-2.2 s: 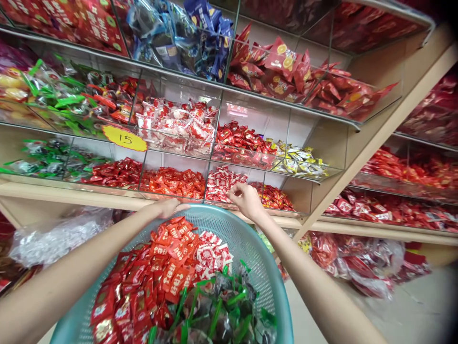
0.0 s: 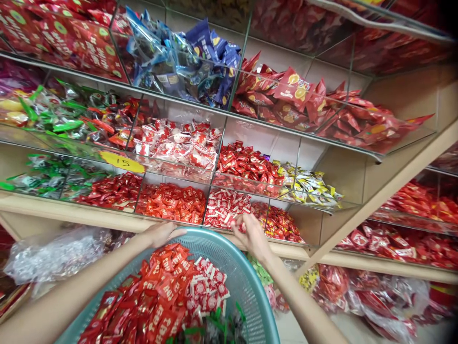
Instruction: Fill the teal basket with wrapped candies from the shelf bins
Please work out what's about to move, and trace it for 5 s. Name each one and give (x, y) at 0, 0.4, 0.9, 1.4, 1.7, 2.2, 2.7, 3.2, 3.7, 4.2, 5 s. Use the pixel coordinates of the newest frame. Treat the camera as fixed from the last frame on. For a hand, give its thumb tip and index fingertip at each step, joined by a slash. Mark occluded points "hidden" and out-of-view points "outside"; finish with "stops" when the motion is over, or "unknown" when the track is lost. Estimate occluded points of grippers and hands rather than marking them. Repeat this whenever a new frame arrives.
red-and-white wrapped candy: hidden hidden hidden hidden hidden (234, 221) (205, 268) hidden hidden hidden hidden
right hand: (235, 226)/(236, 228) (209, 261)/(206, 261) (224, 225)/(223, 226) (225, 218)/(226, 215) (225, 218)/(227, 216) (228, 225)/(231, 223) (208, 284)/(205, 276) (223, 226)/(225, 225) (230, 216)/(233, 213) (231, 218)/(233, 215) (228, 295)/(218, 282)

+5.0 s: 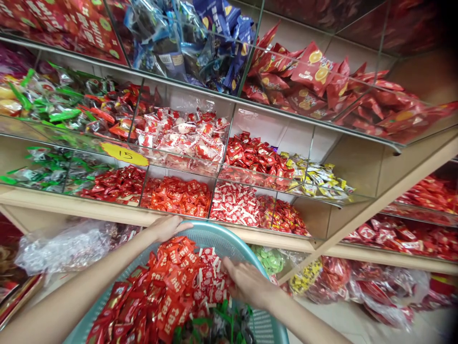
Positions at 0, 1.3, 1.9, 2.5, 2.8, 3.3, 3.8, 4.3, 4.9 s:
red-and-white wrapped candy: hidden hidden hidden hidden hidden hidden hidden (232, 215) (204, 272)

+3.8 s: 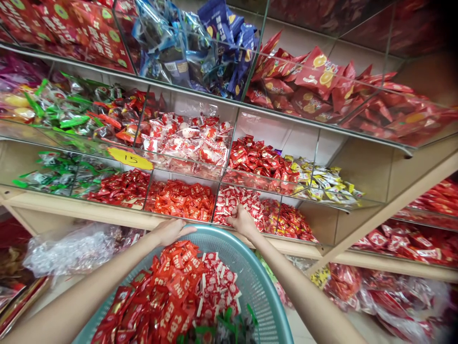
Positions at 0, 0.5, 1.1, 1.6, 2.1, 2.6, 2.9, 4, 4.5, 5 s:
red-and-white wrapped candy: hidden (236, 219) (208, 278) hidden hidden hidden hidden hidden hidden hidden
red-and-white wrapped candy: hidden hidden hidden hidden hidden hidden hidden hidden (233, 210) (219, 233)
right hand: (229, 219)/(233, 215) (233, 232)/(239, 225) (211, 300)/(208, 282) (232, 221)/(235, 217) (227, 221)/(232, 215) (230, 220)/(237, 214) (230, 227)/(237, 222) (231, 217)/(232, 216) (234, 212)/(234, 210) (224, 235)/(227, 240)

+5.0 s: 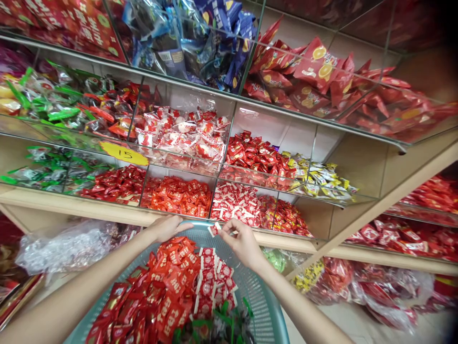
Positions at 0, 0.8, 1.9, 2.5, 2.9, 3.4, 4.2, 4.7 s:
red-and-white wrapped candy: (215, 229) (225, 218) (226, 229) hidden hidden hidden hidden hidden
red-and-white wrapped candy: hidden hidden hidden hidden hidden (241, 217) (229, 256) hidden
right hand: (221, 230)/(224, 236) (224, 221)/(227, 227) (228, 234)/(226, 231) (230, 261)/(221, 258) (241, 225)/(238, 225) (243, 221)/(241, 224) (232, 252)/(232, 257) (231, 264)/(227, 269)

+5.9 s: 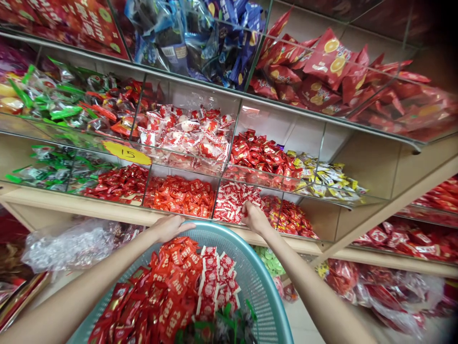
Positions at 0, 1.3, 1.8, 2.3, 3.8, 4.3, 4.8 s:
right hand: (247, 219)/(244, 214) (233, 259)/(233, 256) (235, 217)/(240, 213) (239, 214)/(245, 212) (254, 218)/(258, 210) (256, 216)/(260, 213) (238, 281)/(234, 273)

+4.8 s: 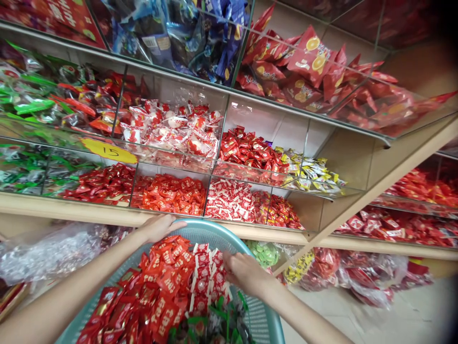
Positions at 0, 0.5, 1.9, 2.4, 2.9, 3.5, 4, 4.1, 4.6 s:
red-and-white wrapped candy: hidden hidden hidden hidden hidden hidden hidden (241, 215) (223, 246)
right hand: (230, 275)/(226, 268) (232, 277)/(227, 273) (245, 204)/(249, 196) (248, 209)/(250, 204) (223, 251)/(216, 245) (243, 212)/(239, 211) (242, 214)/(238, 217) (242, 215)/(240, 216) (231, 251)/(233, 256)

